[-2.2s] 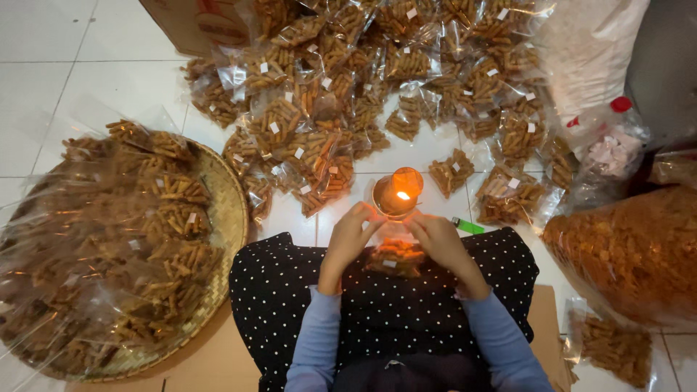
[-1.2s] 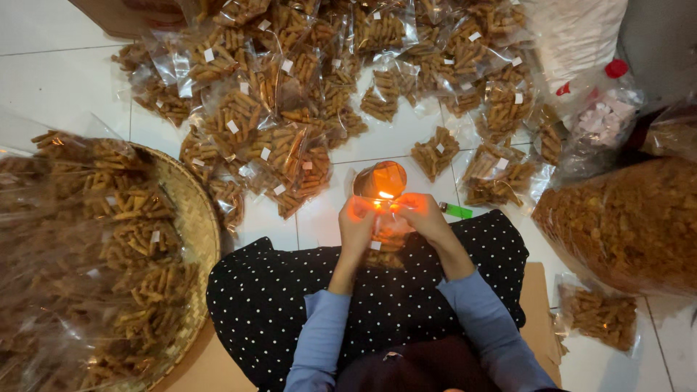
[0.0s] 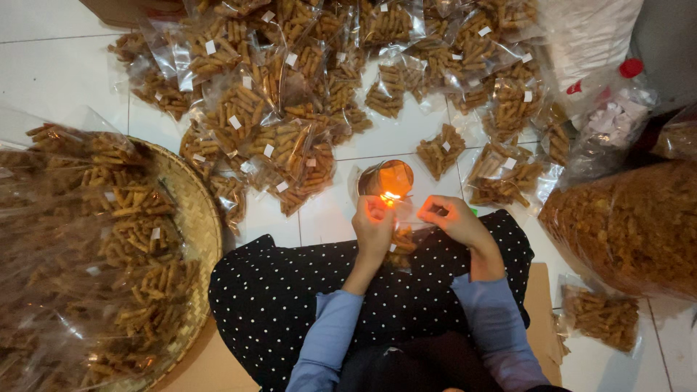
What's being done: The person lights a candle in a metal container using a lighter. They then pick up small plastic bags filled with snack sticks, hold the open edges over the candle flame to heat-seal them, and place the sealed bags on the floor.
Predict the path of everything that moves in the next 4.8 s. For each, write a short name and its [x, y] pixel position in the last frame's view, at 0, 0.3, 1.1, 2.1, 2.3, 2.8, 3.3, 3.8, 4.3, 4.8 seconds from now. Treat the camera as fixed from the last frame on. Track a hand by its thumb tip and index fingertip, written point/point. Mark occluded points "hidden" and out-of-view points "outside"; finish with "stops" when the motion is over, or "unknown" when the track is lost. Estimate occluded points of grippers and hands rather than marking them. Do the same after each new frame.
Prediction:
small clear bag of snack sticks: [400, 240] [401, 243] [403, 240] [396, 246] [393, 240] [392, 234] [390, 233] [387, 233] [384, 230] [380, 231]
left hand: [389, 208]/[381, 205] [391, 209]/[383, 207] [379, 213]/[374, 213] [394, 221]/[389, 216] [391, 211]/[383, 213] [383, 206]/[378, 207] [376, 208]/[372, 208] [373, 210]/[368, 209] [362, 208]/[359, 215] [357, 216]/[355, 219]
right hand: [422, 216]/[425, 218] [429, 225]/[432, 226] [410, 239]/[399, 209] [409, 223]/[409, 218] [405, 213]/[405, 211] [403, 205]/[415, 212] [402, 205]/[410, 211] [404, 210]/[408, 211] [403, 209]/[408, 206] [397, 210]/[403, 209]

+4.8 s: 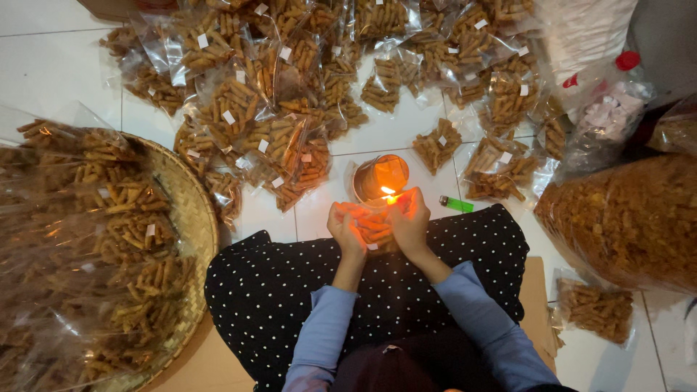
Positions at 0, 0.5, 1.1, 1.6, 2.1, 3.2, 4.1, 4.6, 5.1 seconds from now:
small clear bag of snack sticks: [376, 225] [390, 232] [393, 236] [395, 234] [542, 145] stops
small clear bag of snack sticks: [135, 196] [135, 196] [135, 196] [135, 196] [135, 196] [293, 278] [390, 244] [399, 246] [420, 256]
left hand: [354, 210]/[352, 214] [375, 216]/[372, 213] [381, 221]/[377, 214] [386, 220]/[381, 222] [187, 224]/[163, 213] [261, 276]/[256, 281] [384, 233]/[380, 225] [386, 243]/[405, 228] [421, 257]/[428, 247]
right hand: [393, 204]/[400, 203] [414, 215]/[411, 201] [405, 236]/[397, 216] [420, 227]/[417, 214] [519, 198]/[519, 198] [320, 303]/[325, 262] [408, 225]/[413, 231] [420, 236]/[417, 238] [448, 249]/[437, 246]

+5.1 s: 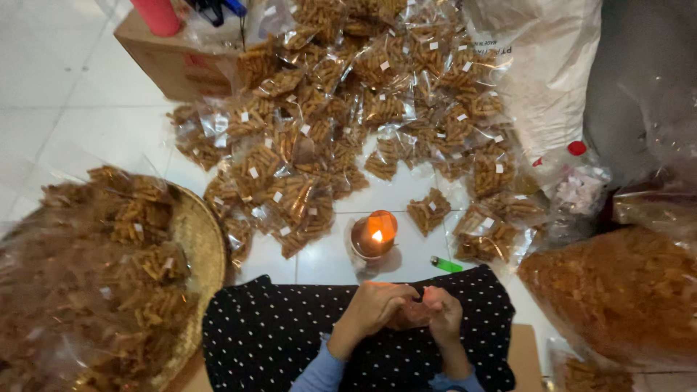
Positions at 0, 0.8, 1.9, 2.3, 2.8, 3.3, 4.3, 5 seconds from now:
small clear bag of snack sticks: [412, 311] [411, 311] [368, 320] [375, 310] [378, 315] [375, 307] [378, 305] [388, 313]
left hand: [408, 301]/[415, 295] [398, 276]/[394, 295] [350, 300]/[350, 295] [371, 268]/[359, 272] [382, 281]/[380, 278] [374, 272]/[368, 268] [373, 269]/[369, 266] [381, 272]/[373, 269]
right hand: [437, 307]/[429, 307] [449, 304]/[451, 300] [372, 296]/[365, 287] [382, 280]/[385, 278] [393, 276]/[398, 284] [393, 277]/[392, 279] [397, 277]/[400, 281] [410, 292]/[414, 295]

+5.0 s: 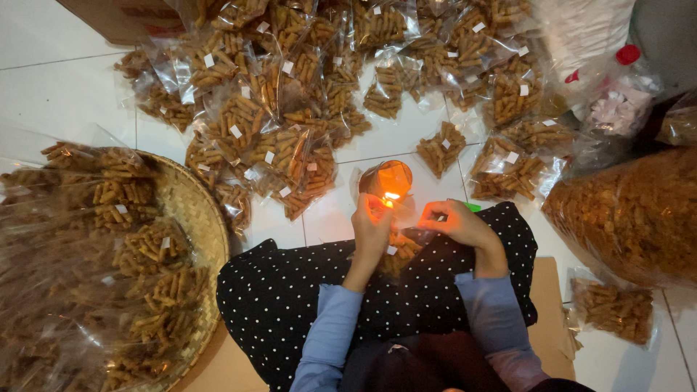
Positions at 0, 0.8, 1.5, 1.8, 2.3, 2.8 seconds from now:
small clear bag of snack sticks: [399, 248] [394, 243] [393, 235] [392, 235] [388, 234] [384, 234]
left hand: [388, 208]/[379, 206] [374, 203]/[372, 203] [381, 207]/[377, 207] [378, 206]/[375, 204] [371, 206]/[368, 209] [362, 211]/[361, 213]
right hand: [422, 226]/[426, 228] [405, 222]/[399, 206] [403, 205]/[414, 210] [404, 206]/[414, 209] [401, 206]/[410, 206] [401, 207]/[406, 205]

